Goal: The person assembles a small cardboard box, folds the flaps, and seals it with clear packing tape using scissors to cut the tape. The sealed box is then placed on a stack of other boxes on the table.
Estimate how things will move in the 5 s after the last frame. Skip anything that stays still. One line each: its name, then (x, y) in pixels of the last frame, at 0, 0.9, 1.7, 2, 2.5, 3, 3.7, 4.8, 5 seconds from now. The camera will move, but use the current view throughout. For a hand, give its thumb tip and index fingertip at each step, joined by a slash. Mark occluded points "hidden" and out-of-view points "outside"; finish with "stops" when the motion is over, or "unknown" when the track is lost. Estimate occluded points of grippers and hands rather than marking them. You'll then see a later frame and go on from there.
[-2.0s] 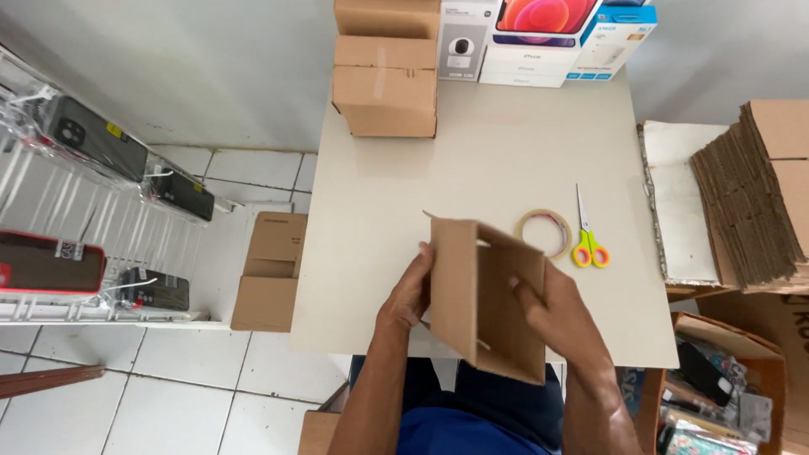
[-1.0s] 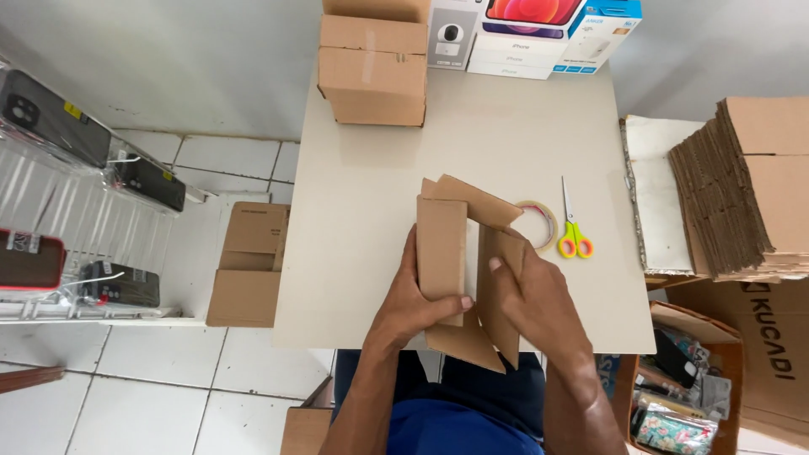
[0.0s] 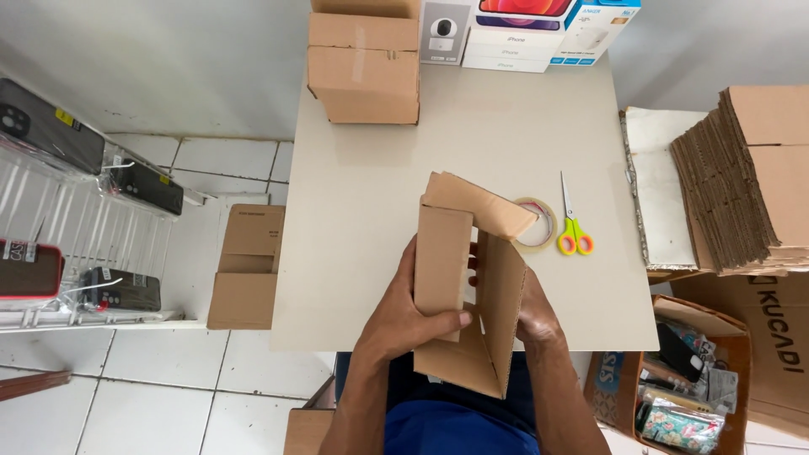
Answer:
small brown cardboard box: (470, 284) (429, 262) (418, 289) (413, 262) (415, 261) (423, 249) (457, 273) (457, 288) (457, 273)
left hand: (484, 328)/(434, 229) (393, 284)/(402, 260) (395, 321)/(395, 284) (413, 318)/(415, 284) (389, 314)/(414, 286) (402, 319)/(412, 294) (381, 289)/(390, 256) (391, 278)/(400, 244) (392, 264)/(402, 236)
right hand: (522, 291)/(490, 238) (494, 321)/(481, 283) (486, 289)/(467, 257) (478, 272)/(489, 238) (495, 268)/(489, 255) (477, 285)/(458, 268) (572, 262)/(568, 243) (506, 276)/(509, 279) (498, 265)/(500, 245)

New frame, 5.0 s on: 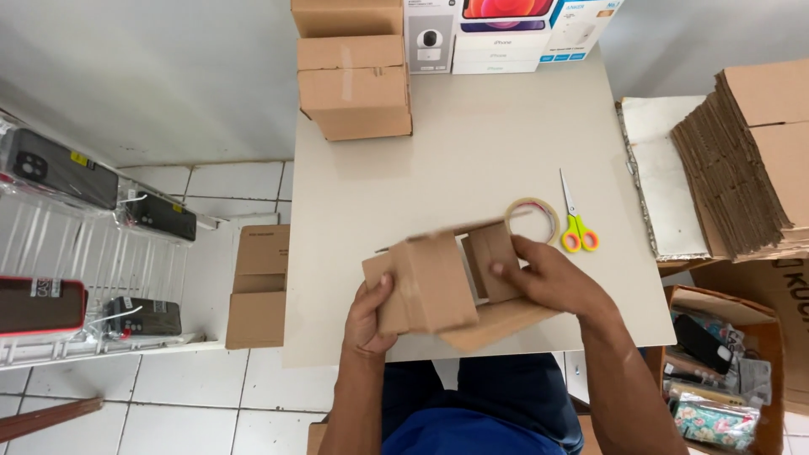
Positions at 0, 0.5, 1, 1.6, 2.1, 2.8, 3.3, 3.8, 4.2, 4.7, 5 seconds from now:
small brown cardboard box: (455, 283) (452, 270) (460, 276) (440, 280) (449, 290) (447, 286) (439, 290) (437, 291) (443, 281) (444, 278) (436, 275)
left hand: (391, 278)/(400, 250) (385, 269)/(398, 255) (395, 271)/(400, 259) (384, 274)/(345, 256) (384, 309)/(378, 251) (425, 339)/(416, 290) (416, 314)/(408, 317) (415, 308)/(408, 285) (437, 328)/(424, 277) (376, 290)/(410, 274) (369, 289)/(405, 269)
right hand: (494, 272)/(498, 252) (540, 255)/(505, 206) (574, 363)/(507, 230) (490, 354)/(476, 274) (487, 355)/(496, 276) (495, 338)/(489, 284) (474, 296)/(510, 241) (471, 302)/(467, 279) (475, 313)/(469, 262) (542, 303)/(505, 254) (526, 306)/(489, 262)

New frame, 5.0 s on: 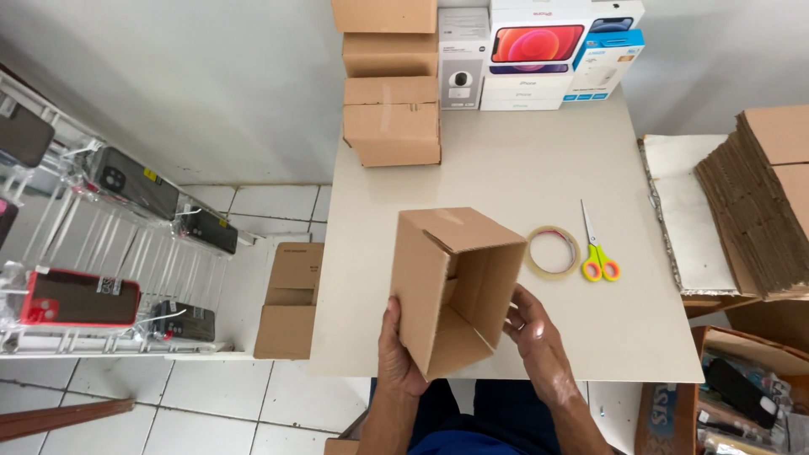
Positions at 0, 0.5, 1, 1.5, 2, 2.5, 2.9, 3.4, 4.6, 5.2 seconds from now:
small brown cardboard box: (455, 291) (470, 292) (452, 258) (440, 251) (441, 252) (437, 244) (456, 261) (447, 253) (464, 268) (465, 267)
left hand: (392, 300)/(426, 285) (435, 315)/(439, 293) (418, 272)/(445, 262) (415, 271)/(438, 256) (421, 272)/(444, 256) (416, 269)/(440, 255) (430, 280)/(451, 269) (421, 273)/(444, 260) (468, 311)/(460, 261) (462, 290)/(467, 261)
right hand: (540, 323)/(507, 282) (489, 319)/(481, 286) (472, 328)/(479, 263) (442, 316)/(456, 262) (453, 283)/(468, 265) (453, 292)/(443, 278) (444, 303)/(496, 195) (445, 270)/(459, 228) (507, 259)/(515, 238) (477, 269)/(480, 242)

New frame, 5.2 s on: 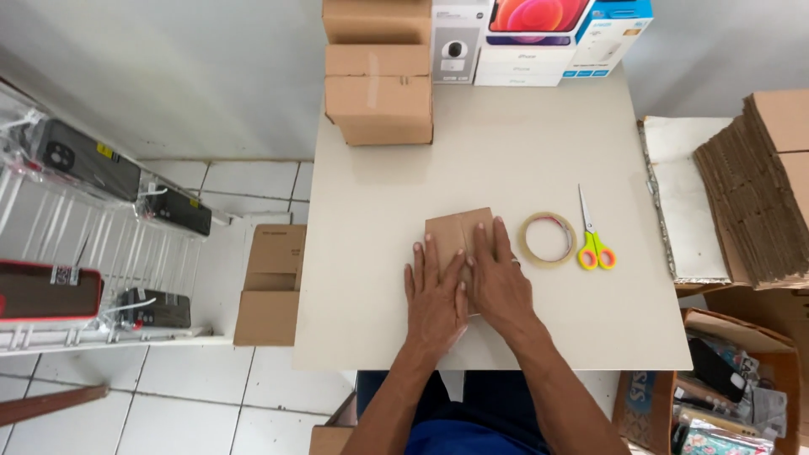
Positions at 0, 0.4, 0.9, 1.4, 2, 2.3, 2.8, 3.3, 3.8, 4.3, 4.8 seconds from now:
small brown cardboard box: (461, 259) (468, 268) (465, 257) (462, 249) (458, 238) (459, 239) (459, 239) (465, 237) (454, 228) stops
left hand: (459, 285)/(464, 253) (465, 262)/(455, 213) (461, 258)/(425, 219) (467, 288)/(455, 222) (471, 279)/(453, 219) (466, 282)/(462, 236) (468, 286)/(461, 239) (462, 282)/(457, 238) (446, 265)/(441, 224) (451, 265)/(445, 219) (450, 274)/(428, 219)
right hand: (474, 261)/(478, 232) (472, 262)/(461, 235) (468, 291)/(497, 256) (491, 289)/(482, 227) (493, 275)/(480, 227) (479, 276)/(478, 241) (471, 278)/(476, 240) (507, 266)/(541, 227) (537, 273)/(539, 264) stops

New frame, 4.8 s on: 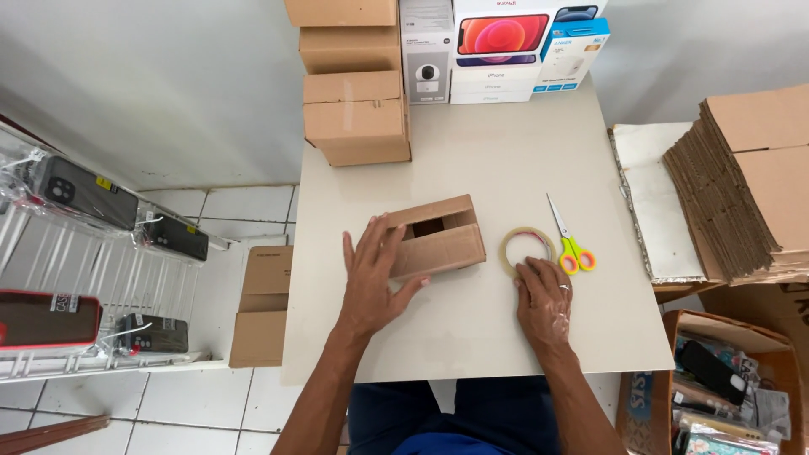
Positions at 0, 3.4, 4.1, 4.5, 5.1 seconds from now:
roll of clear tape: (527, 254) (529, 291) (469, 347) (460, 335) (486, 318)
left hand: (428, 280)/(404, 228) (309, 439)/(310, 423) (453, 365)/(443, 321) (431, 332)/(434, 328) (455, 321)/(466, 321)
right hand: (518, 278)/(518, 267) (530, 318)/(531, 309) (466, 381)/(464, 374) (456, 368)/(454, 360) (477, 342)/(484, 311)

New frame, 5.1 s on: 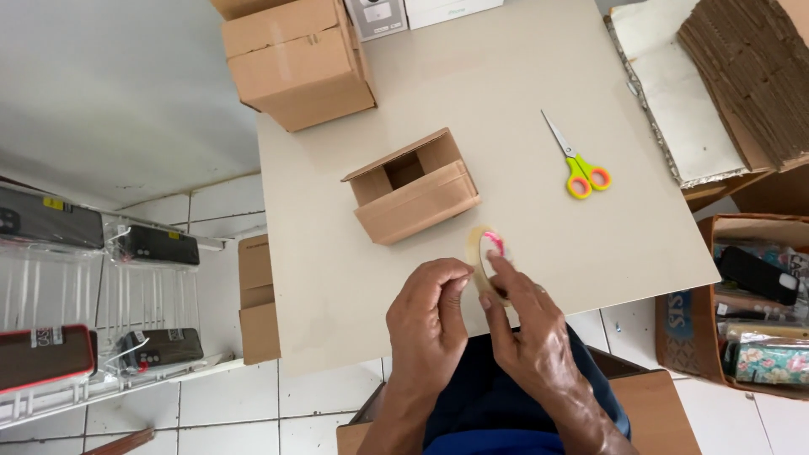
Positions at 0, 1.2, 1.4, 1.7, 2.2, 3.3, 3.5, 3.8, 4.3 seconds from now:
small brown cardboard box: (412, 187) (412, 187) (418, 186) (430, 190) (438, 201) (455, 213) (456, 216) (458, 219) (462, 222)
roll of clear tape: (489, 265) (516, 255) (518, 262) (512, 257) (509, 207) (520, 190) stops
left hand: (453, 277)/(467, 274) (430, 204)/(418, 162) (417, 197)/(405, 152) (428, 191)/(405, 175) (436, 204)/(417, 200) (454, 228)/(440, 209) (459, 231)/(446, 211) stops
right hand: (487, 296)/(489, 258) (534, 258)/(525, 265) (537, 258)/(529, 263) (522, 238)/(513, 239) (494, 182)/(488, 180) (478, 167)/(476, 176) (484, 167)/(486, 175) (476, 178)/(484, 183) (476, 175)/(486, 180)

